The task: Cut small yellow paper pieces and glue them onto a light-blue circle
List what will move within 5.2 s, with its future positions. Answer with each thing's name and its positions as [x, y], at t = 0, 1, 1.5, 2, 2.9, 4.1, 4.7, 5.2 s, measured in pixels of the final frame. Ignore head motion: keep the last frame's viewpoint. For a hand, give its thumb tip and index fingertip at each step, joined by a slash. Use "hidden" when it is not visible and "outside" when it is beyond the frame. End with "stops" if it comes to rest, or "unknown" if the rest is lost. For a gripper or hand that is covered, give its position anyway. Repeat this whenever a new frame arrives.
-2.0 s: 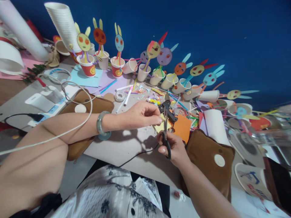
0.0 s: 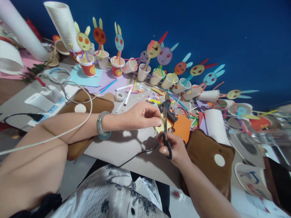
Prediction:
black-handled scissors: [165, 133] [165, 133] [165, 132] [165, 132] [164, 131] [175, 129] stops
small yellow paper piece: [163, 121] [162, 119] [162, 118] [162, 118] [162, 118] [160, 134] [160, 137] [161, 131]
left hand: [161, 122]/[155, 124] [161, 120]/[155, 122] [161, 120]/[154, 122] [160, 119]/[154, 121] [161, 118]/[154, 120] [163, 122]/[160, 131] [158, 138]/[156, 138] [159, 129]/[157, 131]
right hand: [159, 149]/[164, 147] [159, 149]/[165, 147] [158, 149]/[165, 147] [158, 149]/[165, 148] [157, 148]/[165, 147] [157, 135]/[162, 138] [159, 135]/[161, 138] [161, 133]/[162, 137]

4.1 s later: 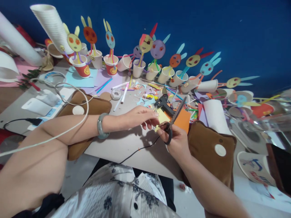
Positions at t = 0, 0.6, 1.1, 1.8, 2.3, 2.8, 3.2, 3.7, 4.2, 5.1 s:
black-handled scissors: [172, 123] [173, 123] [173, 122] [172, 123] [174, 124] [173, 124] [172, 123] [171, 123] [160, 125] [157, 126]
small yellow paper piece: [157, 128] [157, 131] [158, 126] [158, 128] [156, 118] [157, 113] [156, 113] [155, 113] [155, 111] [153, 113]
left hand: [159, 117]/[157, 126] [155, 132]/[154, 133] [156, 124]/[154, 126] [159, 129]/[157, 129] [156, 119]/[153, 120] [159, 113]/[155, 113] [157, 113]/[154, 111] [155, 112]/[155, 110] [155, 113]/[154, 106] [151, 115]/[155, 103]
right hand: [154, 130]/[160, 132] [157, 129]/[159, 132] [158, 128]/[160, 132] [154, 131]/[160, 133] [160, 129]/[161, 131] [159, 130]/[159, 131] [158, 129]/[159, 132] [157, 129]/[159, 132] [152, 136]/[157, 137] [151, 137]/[156, 141]

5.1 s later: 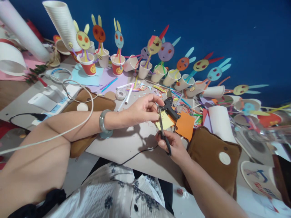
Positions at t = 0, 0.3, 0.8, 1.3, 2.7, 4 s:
black-handled scissors: [162, 130] [162, 130] [162, 130] [162, 129] [172, 125] [171, 130]
left hand: [157, 118]/[162, 106] [157, 118]/[163, 106] [158, 119]/[162, 107] [157, 118]/[162, 107] [155, 114]/[160, 104] [144, 117]/[145, 120]
right hand: [156, 141]/[160, 144] [157, 141]/[161, 144] [157, 141]/[160, 144] [156, 142]/[161, 143] [162, 134]/[166, 140] [157, 137]/[164, 141]

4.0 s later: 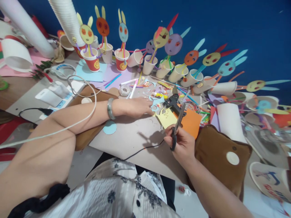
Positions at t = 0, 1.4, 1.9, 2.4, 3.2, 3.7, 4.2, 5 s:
black-handled scissors: [177, 128] [177, 127] [176, 127] [176, 127] [176, 127] [174, 127] [174, 127] [178, 122]
left hand: [148, 114]/[150, 118] [138, 109]/[139, 109] [138, 109]/[139, 111] [145, 107]/[149, 106] [143, 111]/[147, 112] [144, 110]/[146, 112] [144, 110]/[146, 113] [162, 121]/[165, 116]
right hand: [162, 134]/[168, 139] [162, 134]/[168, 138] [162, 134]/[168, 139] [162, 134]/[168, 138] [162, 134]/[169, 138] [160, 134]/[168, 139] [161, 133]/[167, 138] [164, 127]/[170, 134]

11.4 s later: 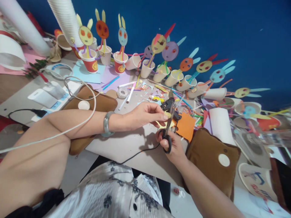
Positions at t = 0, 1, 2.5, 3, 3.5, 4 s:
left hand: [174, 117]/[163, 119] [176, 118]/[162, 118] [170, 115]/[161, 115] [170, 115]/[161, 114] [169, 113]/[161, 112] [169, 111]/[161, 111]

